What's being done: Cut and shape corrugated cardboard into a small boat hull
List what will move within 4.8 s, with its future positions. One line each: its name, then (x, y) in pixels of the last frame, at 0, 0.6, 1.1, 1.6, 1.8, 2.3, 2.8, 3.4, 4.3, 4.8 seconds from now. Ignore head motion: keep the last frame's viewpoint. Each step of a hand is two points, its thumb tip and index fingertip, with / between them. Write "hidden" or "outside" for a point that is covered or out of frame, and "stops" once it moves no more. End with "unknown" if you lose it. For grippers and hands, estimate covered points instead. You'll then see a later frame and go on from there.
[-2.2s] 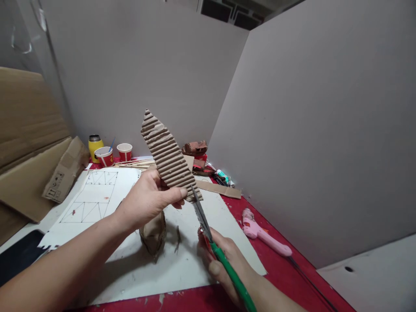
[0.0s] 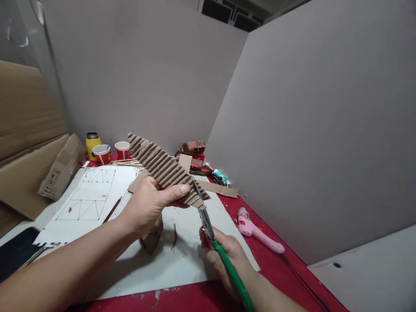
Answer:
leaf-shaped corrugated cardboard piece: (166, 170) (170, 176) (168, 171) (171, 177) (171, 177) (177, 186) (179, 195) (181, 200) (186, 210) (189, 213)
left hand: (193, 186)/(190, 186) (193, 187)/(190, 188) (191, 188)/(188, 188) (195, 191)/(193, 193) (194, 189)/(191, 192) (197, 195)/(193, 196) (195, 190)/(189, 195) (193, 187)/(189, 189) (195, 190)/(191, 192) (194, 189)/(191, 196)
right hand: (203, 252)/(207, 254) (203, 248)/(207, 248) (204, 249)/(207, 248) (204, 246)/(211, 249) (203, 247)/(211, 251) (201, 246)/(202, 247) (200, 249)/(203, 248) (202, 253)/(200, 251) (202, 249)/(201, 249) (205, 250)/(203, 251)

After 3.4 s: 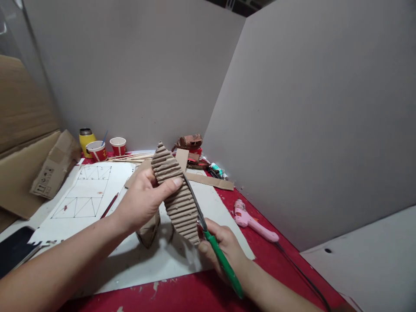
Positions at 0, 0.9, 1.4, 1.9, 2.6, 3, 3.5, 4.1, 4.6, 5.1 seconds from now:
leaf-shaped corrugated cardboard piece: (176, 194) (181, 204) (183, 207) (184, 216) (181, 219) (185, 226) (186, 225) (179, 220) (178, 228) (180, 231)
left hand: (187, 181)/(183, 183) (189, 184)/(186, 186) (189, 183)/(185, 190) (187, 182)/(187, 187) (188, 182)/(191, 182) (193, 185)/(192, 190) (192, 181)/(190, 194) (186, 178)/(183, 188) (187, 181)/(185, 192) (188, 182)/(185, 194)
right hand: (198, 245)/(196, 244) (198, 242)/(197, 241) (201, 243)/(199, 244) (197, 244)/(196, 239) (199, 243)/(197, 242) (196, 241)/(196, 238) (197, 240)/(202, 243) (198, 238)/(198, 237) (194, 239)/(194, 233) (194, 238)/(195, 237)

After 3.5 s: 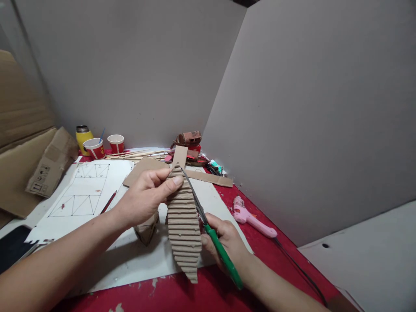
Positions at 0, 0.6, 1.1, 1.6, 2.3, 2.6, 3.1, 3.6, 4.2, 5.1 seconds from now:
leaf-shaped corrugated cardboard piece: (183, 223) (176, 217) (175, 225) (177, 229) (183, 241) (187, 229) (172, 260) (197, 197) (150, 156) (153, 155)
green and orange scissors: (206, 225) (203, 224) (204, 224) (204, 225) (206, 224) (213, 211) (224, 209) (267, 201) (216, 216) (200, 229)
left hand: (189, 178)/(187, 192) (183, 175)/(180, 185) (184, 178)/(182, 189) (185, 180)/(182, 191) (190, 186)/(187, 197) (186, 181)/(186, 194) (210, 216)/(206, 202) (204, 222)/(202, 228) (165, 167)/(164, 172) (178, 175)/(174, 175)
right hand: (195, 237)/(200, 240) (196, 235)/(196, 233) (192, 236)/(193, 230) (192, 235)/(193, 234) (196, 236)/(197, 237) (203, 217)/(209, 229) (202, 224)/(205, 235) (232, 195)/(228, 201) (214, 227)/(199, 225) (195, 247)/(193, 239)

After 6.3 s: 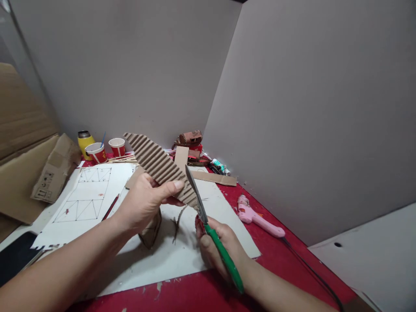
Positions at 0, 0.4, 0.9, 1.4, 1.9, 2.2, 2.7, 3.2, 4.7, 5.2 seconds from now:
leaf-shaped corrugated cardboard piece: (161, 167) (144, 151) (149, 154) (154, 162) (151, 160) (158, 167) (164, 174) (165, 174) (172, 188) (176, 195)
left hand: (187, 183)/(183, 182) (176, 171)/(172, 176) (180, 180)/(175, 180) (187, 184)/(181, 183) (176, 174)/(172, 175) (183, 180)/(179, 181) (186, 186)/(182, 188) (188, 187)/(183, 192) (180, 176)/(176, 179) (186, 184)/(180, 183)
right hand: (198, 237)/(206, 243) (201, 249)/(201, 241) (199, 246)/(203, 246) (195, 241)/(201, 241) (194, 242)/(204, 242) (197, 239)/(202, 241) (197, 235)/(204, 237) (202, 235)/(202, 233) (195, 240)/(199, 242) (193, 239)/(197, 242)

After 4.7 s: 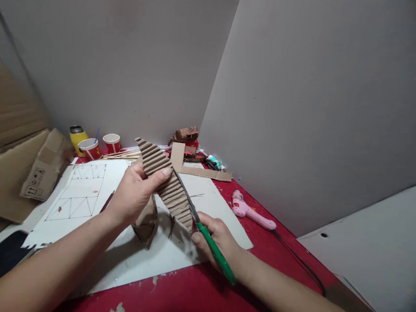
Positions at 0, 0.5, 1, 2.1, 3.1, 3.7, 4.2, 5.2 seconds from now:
leaf-shaped corrugated cardboard piece: (166, 184) (171, 190) (175, 196) (142, 204) (144, 209) (145, 208) (145, 207) (147, 200)
green and orange scissors: (198, 224) (199, 222) (197, 222) (188, 217) stops
cardboard boat hull: (145, 222) (145, 222) (145, 222) (145, 222) (141, 208) (143, 207) (145, 204) (142, 191)
left hand: (175, 171)/(171, 174) (180, 179)/(175, 179) (184, 183)/(178, 185) (147, 188)/(142, 185) (135, 223)/(142, 221) (132, 231)/(145, 219) (134, 238)/(148, 224) (136, 191)/(129, 167)
right hand: (189, 235)/(194, 237) (188, 234)/(192, 237) (187, 230)/(191, 236) (165, 190)/(166, 191) (144, 193)/(146, 193) (143, 191)/(150, 189) (142, 189)/(149, 187) (148, 172)/(149, 172)

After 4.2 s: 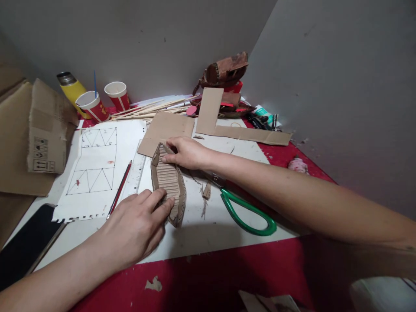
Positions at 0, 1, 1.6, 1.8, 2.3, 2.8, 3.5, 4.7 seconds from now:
leaf-shaped corrugated cardboard piece: (168, 182) (173, 183) (197, 240) (197, 242) (196, 240) (179, 193) (174, 174) (183, 167)
cardboard boat hull: (170, 185) (176, 196) hidden hidden hidden (187, 229) (185, 194) (203, 185)
left hand: (160, 220)/(174, 203) (157, 175)/(140, 135) (217, 203)/(210, 180) (215, 204)/(207, 178) (213, 196)/(207, 188) (173, 163)/(175, 158) (183, 173)/(172, 165) (194, 188)/(185, 174)
right hand: (162, 159)/(170, 157) (171, 142)/(172, 142) (207, 167)/(221, 187) (206, 173)/(208, 188) (204, 178)/(194, 182) (184, 230)/(178, 207) (183, 216)/(182, 200) (190, 199)/(189, 188)

